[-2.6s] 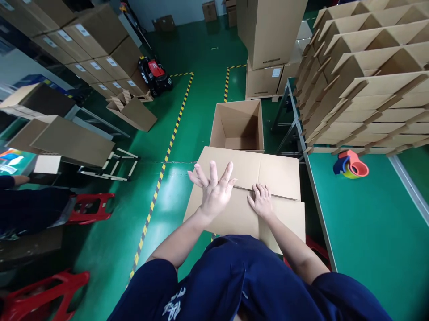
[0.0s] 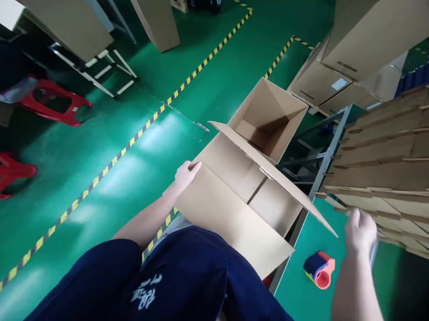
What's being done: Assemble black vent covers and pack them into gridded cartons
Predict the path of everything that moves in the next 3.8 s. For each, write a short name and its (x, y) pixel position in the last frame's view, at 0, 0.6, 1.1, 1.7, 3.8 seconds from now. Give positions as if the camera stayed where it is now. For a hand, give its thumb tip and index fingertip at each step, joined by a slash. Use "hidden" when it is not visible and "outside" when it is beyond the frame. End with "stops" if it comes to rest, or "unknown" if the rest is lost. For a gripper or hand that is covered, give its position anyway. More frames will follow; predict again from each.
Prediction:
cardboard carton with top flaps: (247, 194) (222, 192) (223, 184) (237, 188) (225, 184)
orange and blue tape dispenser: (320, 268) (320, 268) (320, 268) (320, 268) (206, 159)
left hand: (199, 163)/(193, 170) (185, 168)/(177, 178) (191, 166)/(188, 161) (195, 162)/(196, 152) (222, 187)/(228, 186)

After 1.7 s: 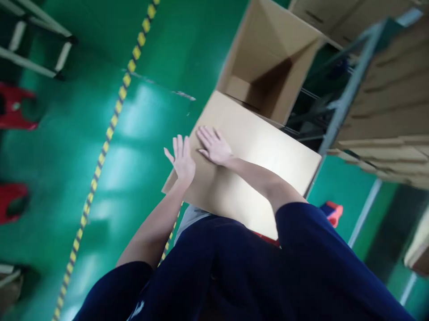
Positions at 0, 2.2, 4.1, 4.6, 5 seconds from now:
cardboard carton with top flaps: (247, 168) (230, 167) (240, 164) (261, 170) (260, 170)
orange and blue tape dispenser: (331, 213) (203, 142) (213, 159) (273, 187) (294, 197)
left hand: (190, 149)/(187, 136) (229, 170)/(236, 167) (193, 124)/(198, 125) (209, 133)/(200, 119) (250, 150)/(242, 135)
right hand: (198, 153)/(196, 135) (191, 152)/(202, 152) (204, 156)/(216, 156) (282, 193)/(284, 193) (312, 203)/(313, 203)

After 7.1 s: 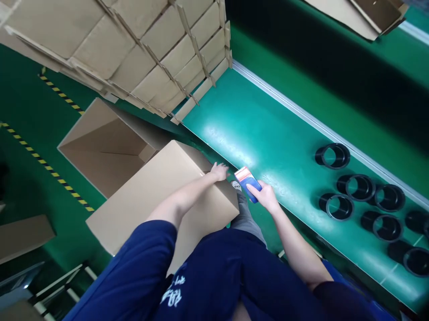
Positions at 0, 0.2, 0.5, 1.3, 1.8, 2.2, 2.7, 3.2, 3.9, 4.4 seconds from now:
orange and blue tape dispenser: (248, 183) (239, 175) (221, 177) (198, 183) (240, 219) (255, 225) (232, 270) outside outside outside
left hand: (238, 169)/(234, 168) (227, 152)/(232, 163) (213, 166)/(212, 162) (175, 137)/(169, 130) unknown
right hand: (246, 185)/(250, 189) (239, 182)/(241, 183) (221, 184)/(225, 183) (193, 185)/(202, 189) (239, 226)/(248, 231) (252, 229)/(259, 228) (229, 283)/(237, 280) outside outside outside

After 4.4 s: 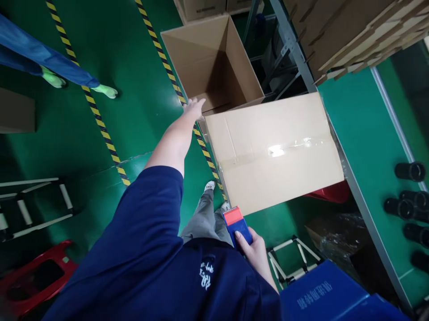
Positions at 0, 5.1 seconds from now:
cardboard carton with top flaps: (275, 152) (264, 156)
orange and blue tape dispenser: (237, 226) (362, 132)
right hand: (235, 233)/(236, 239) (210, 211)/(214, 211)

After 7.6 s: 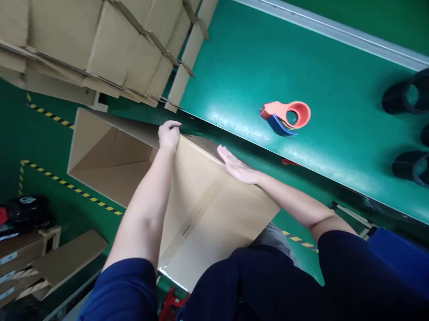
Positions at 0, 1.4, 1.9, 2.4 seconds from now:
cardboard carton with top flaps: (204, 210) (186, 259) (179, 281) (184, 274)
left hand: (177, 129)/(181, 124) (129, 283)/(127, 270) unknown
right hand: (229, 163)/(221, 150) (203, 238)/(208, 210) (170, 285)/(171, 265) (173, 276)/(172, 260)

